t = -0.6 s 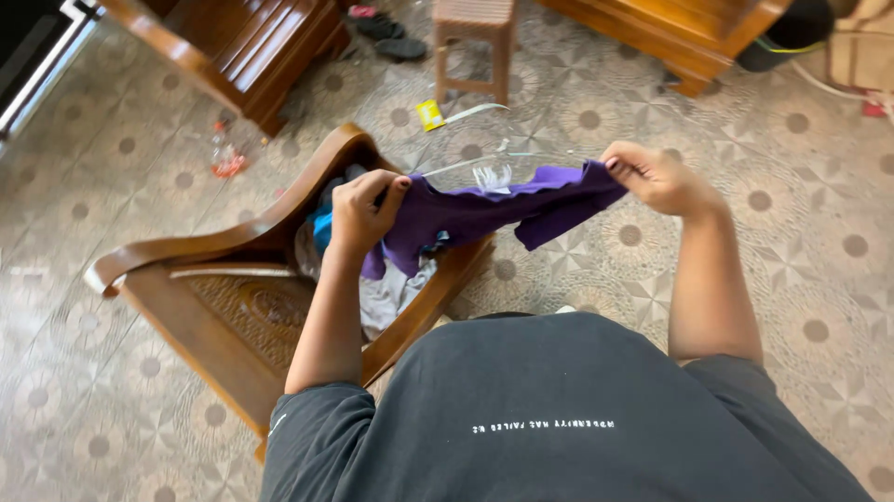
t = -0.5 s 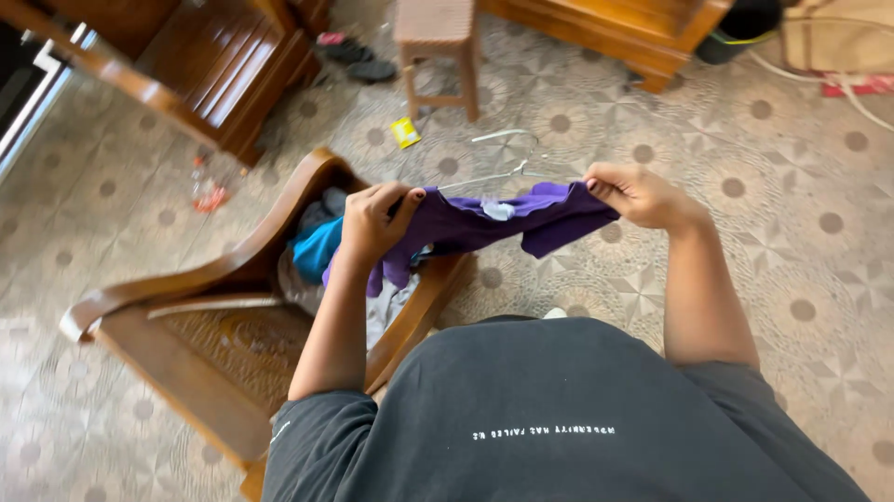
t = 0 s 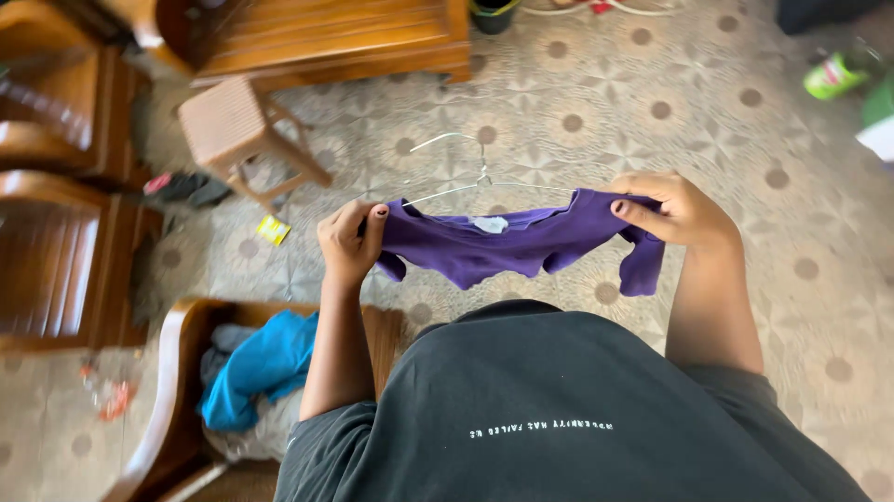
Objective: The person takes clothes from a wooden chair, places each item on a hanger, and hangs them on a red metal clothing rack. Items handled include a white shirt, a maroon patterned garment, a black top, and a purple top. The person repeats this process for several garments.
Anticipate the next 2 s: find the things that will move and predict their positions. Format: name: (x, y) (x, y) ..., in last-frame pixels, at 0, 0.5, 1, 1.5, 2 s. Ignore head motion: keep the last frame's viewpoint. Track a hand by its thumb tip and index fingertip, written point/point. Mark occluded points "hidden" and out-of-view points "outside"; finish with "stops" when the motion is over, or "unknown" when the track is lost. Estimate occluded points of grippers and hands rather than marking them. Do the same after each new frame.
purple top on wire hanger: (496, 245) (677, 193) (809, 60) outside outside
left hand: (378, 206)/(383, 211) (585, 115)/(572, 98) outside outside outside
right hand: (614, 204)/(602, 206) (851, 217)/(829, 223) outside outside outside

